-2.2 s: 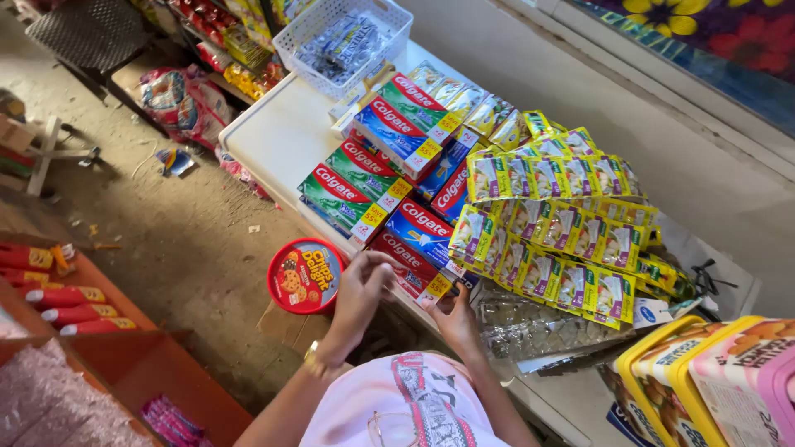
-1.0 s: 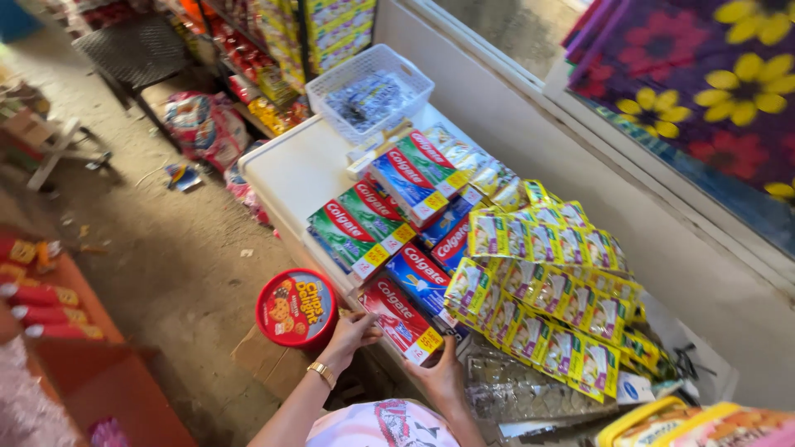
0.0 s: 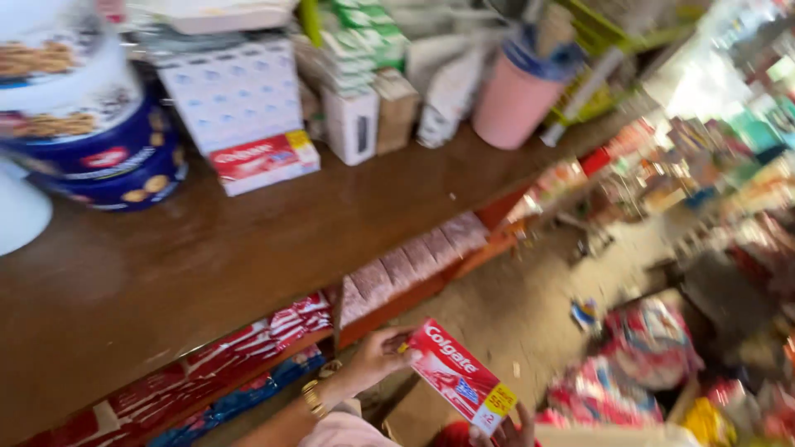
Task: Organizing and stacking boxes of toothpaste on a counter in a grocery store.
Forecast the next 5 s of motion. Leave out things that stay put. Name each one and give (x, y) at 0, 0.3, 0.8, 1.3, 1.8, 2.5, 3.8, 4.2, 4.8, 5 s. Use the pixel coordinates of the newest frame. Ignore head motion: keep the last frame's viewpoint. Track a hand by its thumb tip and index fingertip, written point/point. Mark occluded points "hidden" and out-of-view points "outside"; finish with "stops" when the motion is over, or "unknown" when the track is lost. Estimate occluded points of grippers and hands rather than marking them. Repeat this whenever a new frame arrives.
red Colgate toothpaste box: (457, 375) (349, 285) (248, 164) (254, 141) (265, 137) (268, 130) (286, 126) hidden hidden hidden
left hand: (416, 355)/(421, 334) (308, 303)/(304, 277) (229, 202)/(221, 201) (236, 182)/(206, 165) (245, 181)/(214, 160) (251, 177)/(220, 154) unknown

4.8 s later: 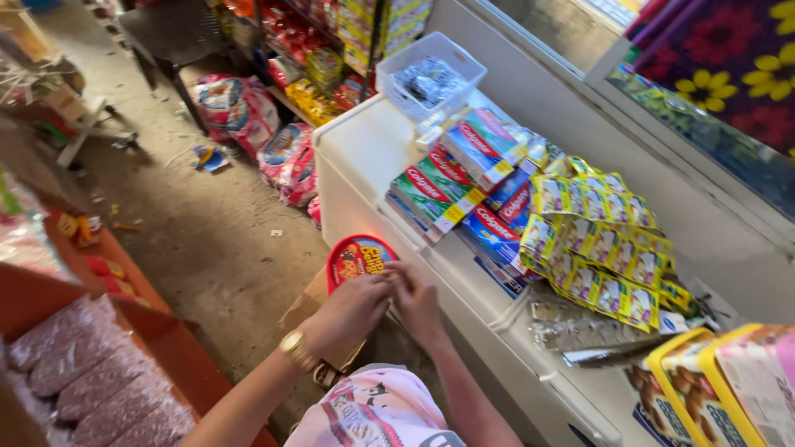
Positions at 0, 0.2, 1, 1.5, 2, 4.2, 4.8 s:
blue Colgate Cavity Protection box: (494, 238) (494, 238) (491, 231) (494, 230) (486, 235) (210, 256) outside
left hand: (386, 304)/(387, 297) (446, 268)/(452, 254) (475, 235)/(469, 236) (477, 229)/(472, 232) (469, 224)/(465, 230) (155, 314)/(120, 319) outside
right hand: (394, 276)/(389, 267) (484, 268)/(481, 260) (520, 260)/(517, 264) (522, 260)/(523, 265) (506, 268)/(501, 267) (282, 267)/(262, 221) outside

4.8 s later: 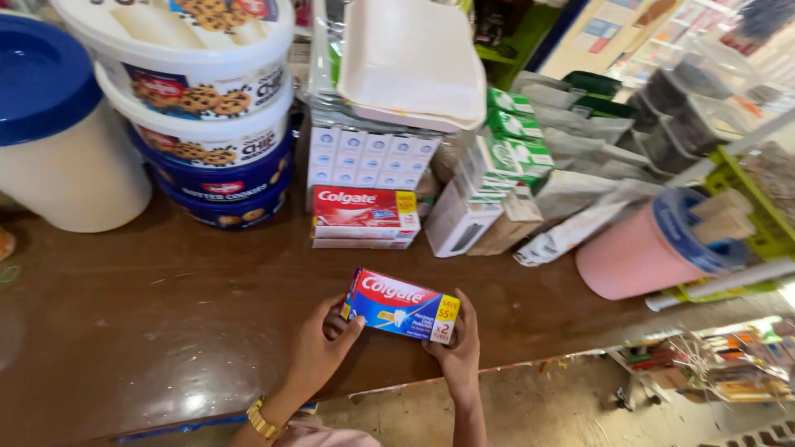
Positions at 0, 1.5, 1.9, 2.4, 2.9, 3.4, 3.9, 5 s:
blue Colgate Cavity Protection box: (401, 307) (353, 272) (351, 272) (350, 275) (350, 279) (352, 281) (352, 281) hidden
left hand: (361, 321)/(347, 298) (307, 285)/(295, 261) (306, 288)/(291, 262) (306, 293)/(291, 266) (303, 298)/(289, 270) (301, 310)/(288, 280) (302, 310)/(296, 284) outside
right hand: (425, 343)/(457, 290) (384, 291)/(403, 259) (383, 290)/(402, 259) (382, 294)/(402, 266) (381, 298)/(401, 269) (382, 298)/(404, 268) (387, 295)/(409, 266) outside

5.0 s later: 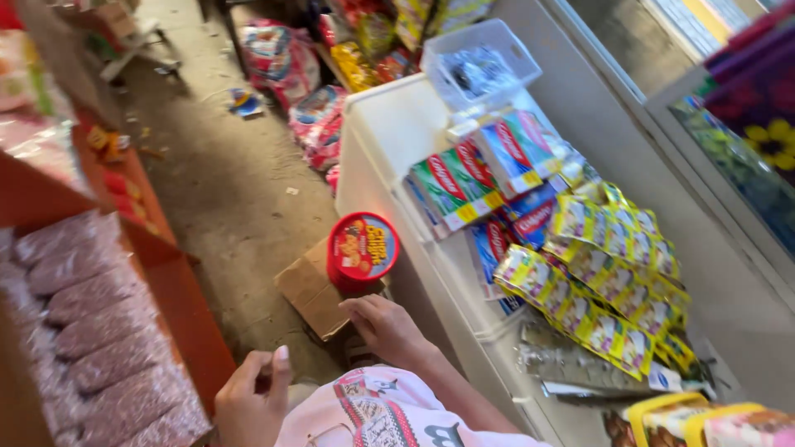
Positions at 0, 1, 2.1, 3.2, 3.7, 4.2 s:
blue Colgate Fresh toothpaste box: (494, 253) (508, 260) (418, 282) outside outside outside
left hand: (280, 352)/(273, 362) (492, 292)/(483, 275) (398, 286)/(365, 261) outside outside outside
right hand: (353, 321)/(344, 310) (494, 292)/(526, 289) (437, 306)/(449, 261) outside outside outside

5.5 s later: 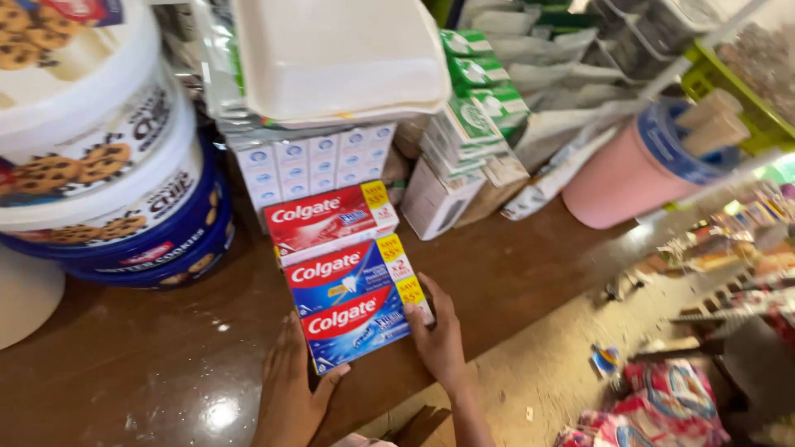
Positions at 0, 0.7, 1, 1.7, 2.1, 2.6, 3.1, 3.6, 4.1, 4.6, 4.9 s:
blue Colgate Fresh toothpaste box: (365, 324) (385, 307) stops
green Colgate toothpaste box: outside outside outside outside outside outside outside outside (444, 344) (368, 282) (381, 256)
left hand: (346, 371)/(297, 317) (458, 422)/(465, 408) outside outside outside outside outside (582, 446)/(567, 402) (400, 381)/(373, 333) (328, 324)/(302, 298) (345, 298)/(313, 258)
right hand: (411, 305)/(424, 277) (493, 428)/(508, 401) outside outside outside outside outside outside (499, 357)/(514, 315) (412, 281)/(426, 238) (420, 250)/(435, 216)

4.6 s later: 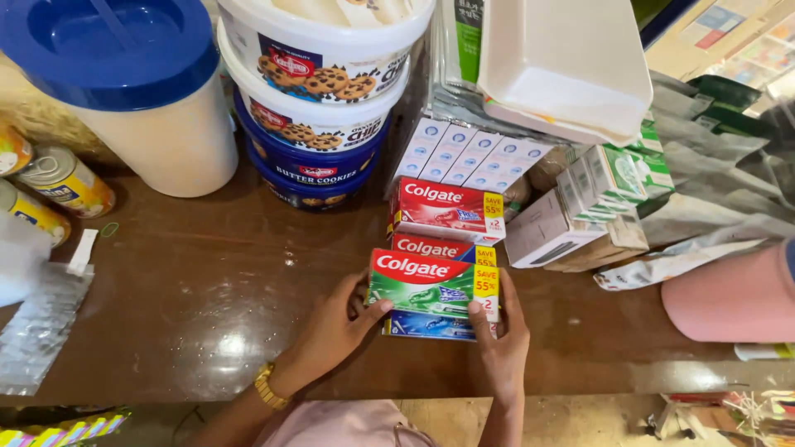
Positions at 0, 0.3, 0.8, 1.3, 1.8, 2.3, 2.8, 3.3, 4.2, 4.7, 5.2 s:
green Colgate toothpaste box: (434, 286) (453, 270) (448, 257) (447, 255) (447, 253) (449, 256) (446, 262) (449, 264) (429, 257) (458, 275) hidden
left hand: (388, 305)/(373, 273) (410, 290)/(395, 244) (402, 284)/(388, 241) (405, 289)/(390, 248) (401, 275)/(385, 244) (389, 240)/(381, 216) (407, 250)/(386, 219) (411, 258)/(389, 225) (392, 254)/(382, 223) unknown
right hand: (472, 303)/(499, 272) (490, 280)/(515, 256) (486, 279)/(502, 257) (488, 279)/(494, 262) (515, 293)/(494, 276) (523, 296)/(500, 277) (516, 299)/(495, 283) (518, 299)/(492, 286) (492, 296)/(472, 288) outside/(519, 433) outside

